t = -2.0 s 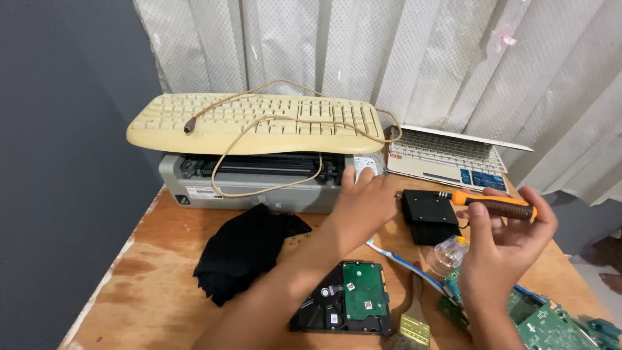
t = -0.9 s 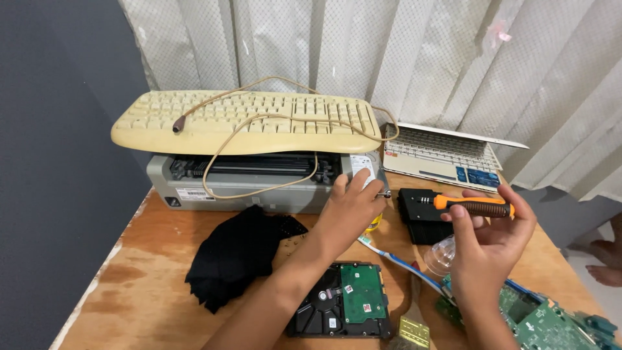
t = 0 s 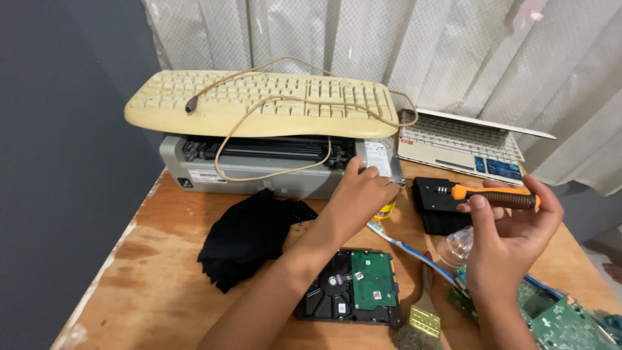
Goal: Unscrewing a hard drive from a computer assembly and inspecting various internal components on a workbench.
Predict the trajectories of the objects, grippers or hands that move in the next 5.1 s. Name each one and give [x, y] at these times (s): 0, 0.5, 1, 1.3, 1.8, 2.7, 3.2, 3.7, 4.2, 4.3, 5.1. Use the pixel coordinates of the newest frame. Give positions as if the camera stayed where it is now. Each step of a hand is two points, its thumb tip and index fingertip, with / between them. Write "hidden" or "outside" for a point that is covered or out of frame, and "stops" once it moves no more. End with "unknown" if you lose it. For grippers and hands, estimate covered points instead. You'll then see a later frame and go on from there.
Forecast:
orange and black screwdriver: [490, 196] [488, 198] [482, 200] [468, 199] [394, 252] hidden hidden [399, 250] [397, 250] [396, 248] hidden
hard drive with green circuit board: [349, 286] [349, 286] [349, 286] [347, 288] [345, 296] [347, 284] [340, 291] [329, 288] [337, 296] stops
black cloth: [245, 237] [245, 237] [245, 237] [245, 237] [245, 237] [245, 237] [245, 237] [245, 237] [245, 237] [251, 247] [186, 181]
left hand: [369, 192]/[389, 194] [380, 190]/[394, 196] [355, 255]/[349, 237] [332, 316]/[343, 240] [332, 324]/[344, 240] [337, 285]/[347, 244] [330, 291]/[343, 248] [316, 287]/[333, 247] [318, 273]/[328, 252] [278, 243]/[282, 224] [147, 143]/[149, 142]
right hand: [482, 196]/[528, 181] [479, 198]/[526, 184] [473, 199]/[519, 184] [458, 202]/[503, 182] [392, 265]/[384, 239] [363, 288]/[363, 240] [386, 267]/[375, 246] [388, 259]/[392, 239] [389, 257]/[389, 234] [387, 250]/[388, 231] [331, 234]/[327, 211]

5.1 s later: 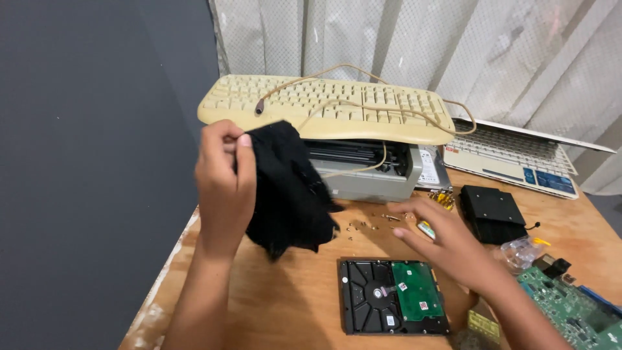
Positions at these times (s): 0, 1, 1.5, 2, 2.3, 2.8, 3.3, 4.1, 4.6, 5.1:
hard drive with green circuit board: [392, 297] [392, 297] [392, 297] [396, 296] [402, 291] [453, 203] [439, 221] [427, 225] [424, 219] [422, 220]
black cloth: [284, 175] [274, 159] [245, 166] [543, 157] [527, 237] [496, 264] [544, 219] [449, 217] [444, 222] [486, 227]
black cloth: [296, 231] [283, 237] [292, 253] stops
left hand: [246, 139]/[247, 139] [221, 132]/[210, 132] [209, 143]/[192, 146] outside/[385, 253] [374, 332]/[395, 253] [449, 255]/[430, 201] [429, 251]/[421, 222] [419, 263]/[413, 248] [415, 258]/[409, 239] [415, 257]/[408, 243]
right hand: [396, 233]/[389, 211] [324, 145]/[320, 126] [298, 235]/[301, 147] [505, 160]/[515, 159] [520, 220]/[523, 195] [487, 214]/[490, 188] [567, 202]/[537, 197] [444, 230]/[441, 209] [443, 238]/[429, 216] [484, 237]/[469, 221]

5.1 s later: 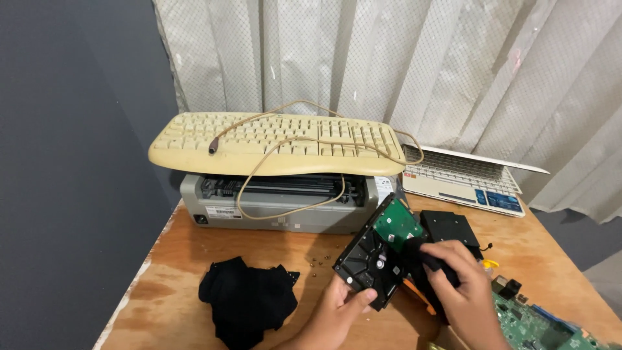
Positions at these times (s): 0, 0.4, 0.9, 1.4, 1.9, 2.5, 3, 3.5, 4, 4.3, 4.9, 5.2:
hard drive with green circuit board: [381, 250] [381, 249] [392, 261] [384, 258] [367, 242] [373, 246] [382, 256] [367, 246] [363, 237] [362, 234] [364, 243] [363, 243]
black cloth: [424, 264] [385, 269] [432, 246] [406, 247] [373, 279] [380, 287] [450, 263] [375, 286] [381, 282] [378, 285] [420, 264] [391, 273]
left hand: [372, 291]/[368, 276] [375, 292]/[368, 258] [381, 306]/[379, 277] [379, 304]/[375, 276] [357, 285]/[355, 270] [360, 292]/[364, 270] [363, 300]/[369, 282] [351, 286]/[353, 264] [340, 286]/[345, 269] [335, 283]/[339, 272] stops
right hand: [435, 267]/[420, 251] [403, 279]/[375, 264] [449, 267]/[433, 237] [417, 266]/[413, 235] [385, 289]/[365, 268] [393, 292]/[371, 277] [465, 256]/[460, 242] [389, 303]/[363, 279] [391, 299]/[372, 272] [388, 307]/[366, 277] [429, 267]/[424, 245] [398, 279]/[389, 266]

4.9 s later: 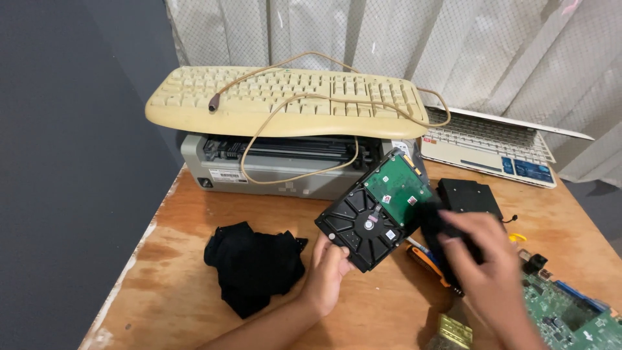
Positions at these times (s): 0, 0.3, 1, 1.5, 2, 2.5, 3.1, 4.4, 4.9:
hard drive with green circuit board: [376, 210] [375, 210] [385, 221] [382, 221] [379, 218] [379, 218] [379, 220] [388, 229] [388, 233]
black cloth: [437, 233] [405, 242] [468, 224] [456, 222] [450, 232] [425, 229] [439, 225] [465, 253] [419, 217]
left hand: [344, 251]/[348, 238] [341, 250]/[347, 238] [346, 257]/[354, 244] [346, 256]/[351, 247] [341, 252]/[349, 237] [343, 252]/[345, 247] [345, 253]/[351, 234] [373, 254]/[362, 226] [379, 261]/[365, 234]
right hand: [447, 237]/[443, 213] [412, 248]/[403, 234] [471, 224]/[462, 206] [454, 225]/[447, 209] [433, 232]/[440, 216] [419, 245]/[418, 232] [441, 228]/[439, 217] [471, 224]/[465, 213] [408, 233]/[402, 218]

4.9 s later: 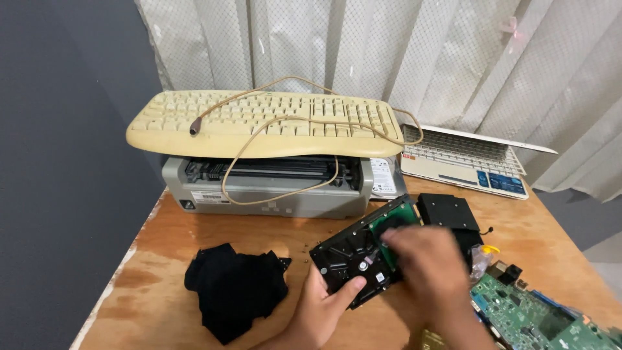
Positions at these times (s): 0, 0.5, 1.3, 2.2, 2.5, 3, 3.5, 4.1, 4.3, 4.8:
hard drive with green circuit board: [367, 251] [368, 250] [374, 243] [382, 239] [383, 249] [388, 248] [389, 245] [378, 238] [382, 236] [386, 236]
black cloth: [397, 233] [418, 258] [410, 297] [429, 215] [424, 216] [406, 231] [380, 248] [421, 224] [389, 240] [381, 249]
left hand: [360, 280]/[345, 253] [358, 282]/[346, 252] [363, 300]/[345, 225] [370, 289]/[368, 245] [370, 290]/[370, 244] [368, 289]/[371, 244] [347, 275]/[357, 242] [355, 268]/[353, 232] [353, 271]/[350, 235] [346, 274]/[345, 235]
right hand: [387, 250]/[380, 236] [362, 283]/[353, 253] [411, 250]/[406, 229] [426, 242]/[420, 209] [413, 243]/[402, 220] [363, 280]/[377, 238] [377, 273]/[346, 255] [423, 246]/[402, 224] [393, 265]/[368, 241] [374, 277]/[353, 256]

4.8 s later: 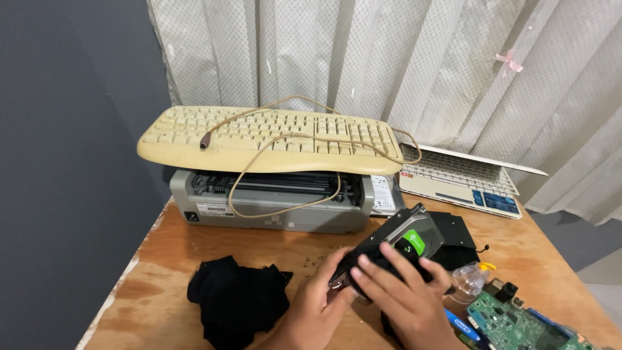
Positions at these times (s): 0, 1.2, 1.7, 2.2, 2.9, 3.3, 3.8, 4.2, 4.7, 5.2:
hard drive with green circuit board: [389, 252] [381, 241] [360, 229] [359, 223] [363, 224] [378, 239] [374, 253] [381, 283] [374, 276] [364, 275]
black cloth: [384, 264] [397, 245] [378, 255] [400, 277] [394, 296] [434, 276] [431, 293] [437, 294] [424, 298] [412, 278]
left hand: [350, 289]/[349, 250] [353, 278]/[347, 245] [324, 255]/[325, 232] [324, 255]/[319, 229] [324, 254]/[323, 226] [336, 269]/[332, 237] [340, 275]/[340, 248] [364, 320]/[361, 281] [362, 309]/[356, 278] [358, 290]/[356, 265]
right hand: [378, 291]/[357, 271] [395, 281]/[386, 249] [384, 286]/[359, 264] [419, 265]/[397, 236] [411, 273]/[395, 244] [456, 256]/[457, 244] [441, 256]/[450, 245] [435, 258]/[440, 243] [421, 258]/[421, 238] [421, 267]/[409, 251]

